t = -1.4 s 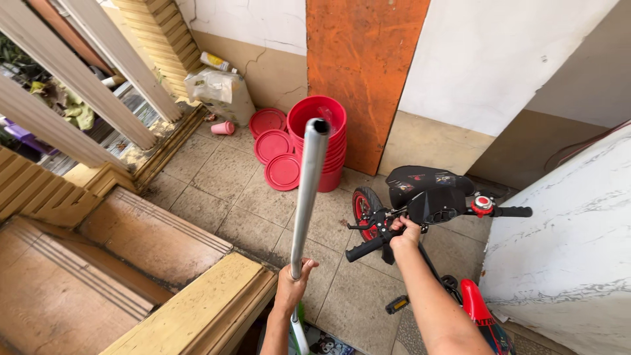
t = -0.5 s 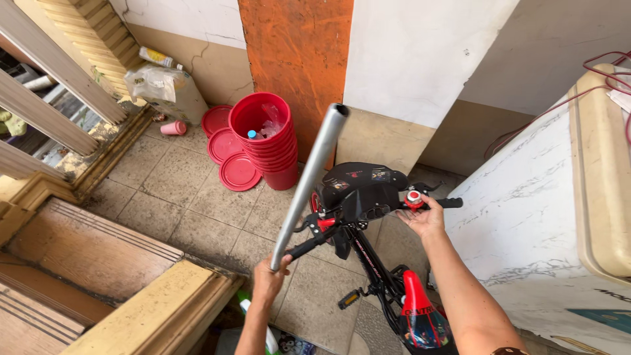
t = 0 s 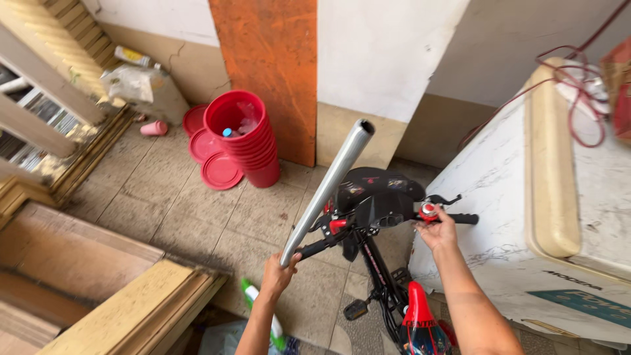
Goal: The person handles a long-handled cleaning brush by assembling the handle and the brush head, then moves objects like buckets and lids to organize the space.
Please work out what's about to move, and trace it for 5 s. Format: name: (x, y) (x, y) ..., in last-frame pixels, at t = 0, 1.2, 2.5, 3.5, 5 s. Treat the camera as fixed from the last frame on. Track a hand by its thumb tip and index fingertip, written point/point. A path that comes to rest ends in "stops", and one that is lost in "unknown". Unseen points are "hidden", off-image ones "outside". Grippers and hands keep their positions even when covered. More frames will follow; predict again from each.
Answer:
long-handled green broom: (290, 253) (217, 241) (158, 144) (97, 113) (64, 40)
black and red child's bicycle: (380, 264) (402, 244) (402, 244) (402, 244) hidden
left hand: (301, 256)/(301, 251) (242, 233)/(247, 219) (194, 148)/(198, 152) (138, 129)/(135, 128) (102, 71)/(94, 60)
right hand: (438, 203)/(428, 205) (187, 301)/(219, 305) (109, 105)/(131, 117) (61, 86)/(75, 92) (25, 2)/(33, 12)

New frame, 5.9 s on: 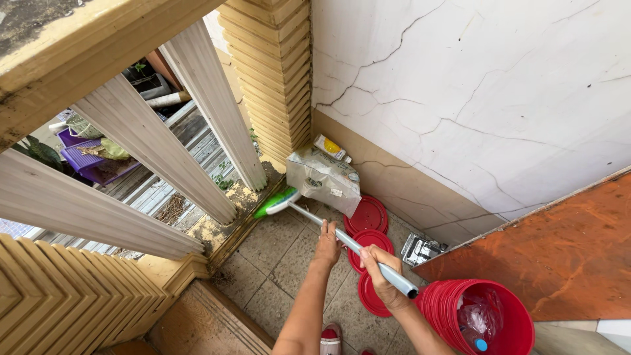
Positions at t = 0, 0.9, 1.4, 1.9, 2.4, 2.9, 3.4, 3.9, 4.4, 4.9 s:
long-handled green broom: (340, 235) (357, 247) (348, 224) (363, 254) (357, 272) (293, 300) (293, 293) (294, 302) (294, 314) (303, 314)
left hand: (341, 241)/(335, 221) (356, 252)/(354, 239) (346, 230)/(343, 213) (365, 256)/(361, 249) (369, 263)/(358, 259) (301, 292)/(297, 290) (299, 289)/(303, 286) (299, 301)/(306, 295) stops
right hand: (364, 252)/(367, 269) (393, 264)/(393, 283) (375, 241)/(382, 256) (400, 265)/(404, 286) (415, 316)/(431, 315) (324, 315)/(331, 331) (327, 324)/(345, 336) (321, 328)/(342, 342) outside (329, 345)/outside

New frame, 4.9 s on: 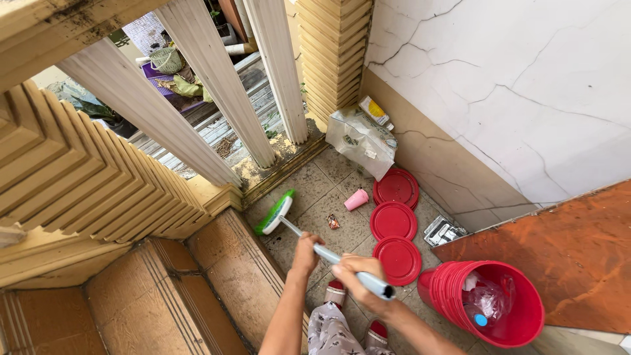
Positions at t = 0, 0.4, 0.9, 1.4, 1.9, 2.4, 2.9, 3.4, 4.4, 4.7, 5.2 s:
long-handled green broom: (319, 249) (353, 237) (319, 252) (335, 254) (317, 253) (380, 245) (406, 236) (385, 179) (363, 167) (371, 172) (392, 183)
left hand: (319, 248)/(322, 243) (347, 234)/(353, 230) (317, 250)/(318, 246) (332, 257)/(335, 253) (312, 254)/(317, 248) (378, 247)/(380, 243) (415, 236)/(401, 239) (394, 181)/(388, 186) (375, 173)/(371, 176) (381, 176)/(378, 178) (400, 183)/(397, 186)
right hand: (337, 268)/(352, 282) (384, 266)/(390, 283) (336, 283)/(352, 294) (370, 270)/(382, 284) (334, 278)/(350, 288) (431, 269)/(447, 289) (440, 242)/(440, 265) (408, 206)/(419, 187) (398, 198)/(407, 191) (391, 192)/(400, 184) (399, 211)/(411, 204)

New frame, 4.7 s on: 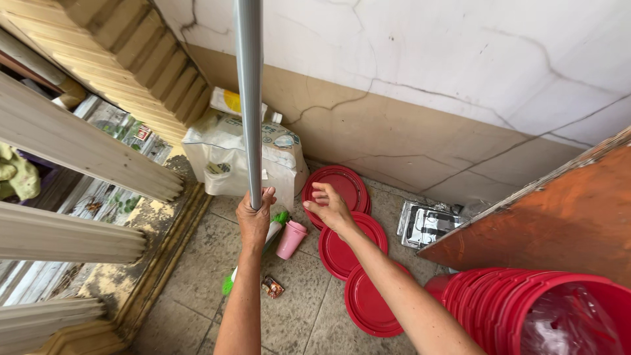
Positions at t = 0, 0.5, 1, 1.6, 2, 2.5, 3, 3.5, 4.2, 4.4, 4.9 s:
long-handled green broom: (255, 192) (297, 191) (314, 201) (307, 202) (300, 201) (297, 202) (301, 209) (306, 216) (424, 286) (492, 298) (486, 309)
red bucket lid: (353, 246) (353, 246) (341, 245) (337, 190) (328, 204) (331, 197) (324, 197) (342, 204) (514, 283) (577, 314) (578, 324)
red bucket lid: (336, 195) (336, 195) (336, 195) (336, 195) (336, 195) (332, 200) (329, 201) (360, 222) hidden hidden hidden
left hand: (273, 190)/(272, 195) (308, 187)/(307, 193) (320, 203)/(322, 204) (312, 204)/(314, 198) (307, 202)/(310, 198) (306, 202)/(308, 199) (307, 208)/(307, 201) (309, 220)/(307, 209) (427, 280)/(437, 265) (476, 297)/(494, 272) (477, 312)/(498, 288)
right hand: (306, 204)/(315, 185) (339, 216)/(351, 199) (358, 230)/(370, 212) (368, 190)/(373, 187) (346, 214)/(351, 217) (343, 200)/(344, 198) (331, 202)/(352, 192) (359, 217)/(390, 202) (565, 334)/(611, 318) outside outside

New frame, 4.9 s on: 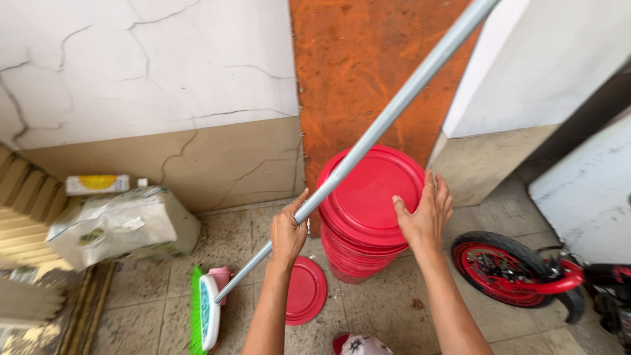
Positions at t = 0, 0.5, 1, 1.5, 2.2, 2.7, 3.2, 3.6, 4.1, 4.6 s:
long-handled green broom: (309, 207) (212, 209) (186, 209) (160, 226) (129, 237) (141, 241) (223, 184) (269, 188) (298, 209) (327, 198)
red bucket lid: (374, 194) (387, 191) (387, 191) (387, 191) (387, 191) (387, 191) hidden hidden hidden hidden
red bucket lid: (296, 290) (296, 290) (296, 290) (290, 287) (273, 263) (238, 193) (365, 173) (389, 178) (395, 155) (395, 155)
pink lidded cup: (221, 282) (221, 282) (221, 282) (221, 282) (227, 275) (216, 160) (407, 137) (434, 148) (415, 133) (401, 143)
left hand: (306, 213)/(306, 190) (223, 197)/(214, 214) (198, 196)/(196, 202) (172, 207)/(174, 212) (147, 219)/(154, 225) (165, 225)/(175, 233) (248, 178)/(253, 189) (298, 185)/(302, 186) (334, 200)/(332, 204) (333, 196)/(326, 195)
right hand: (393, 202)/(432, 175) (281, 254)/(284, 238) (305, 259)/(306, 252) (287, 245)/(289, 242) (235, 266)/(234, 262) (240, 172)/(253, 168) (421, 154)/(424, 163) (446, 169)/(457, 178) (444, 146)/(451, 148) (420, 157)/(428, 150)

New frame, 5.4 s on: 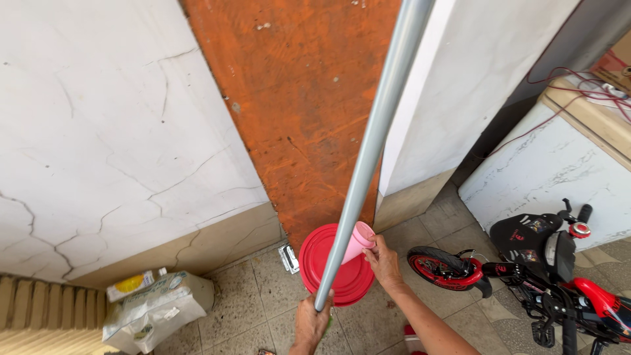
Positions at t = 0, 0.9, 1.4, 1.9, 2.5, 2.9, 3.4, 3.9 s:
long-handled green broom: (323, 294) (483, 229) (603, 203) outside outside outside outside (565, 193)
pink lidded cup: (359, 242) (573, 165) outside outside outside outside outside outside
left hand: (332, 292)/(329, 304) (500, 226)/(483, 247) (624, 204)/(598, 220) outside outside outside outside (576, 194)/(562, 207)
right hand: (364, 249)/(369, 241) (556, 187)/(569, 181) outside outside outside outside outside outside

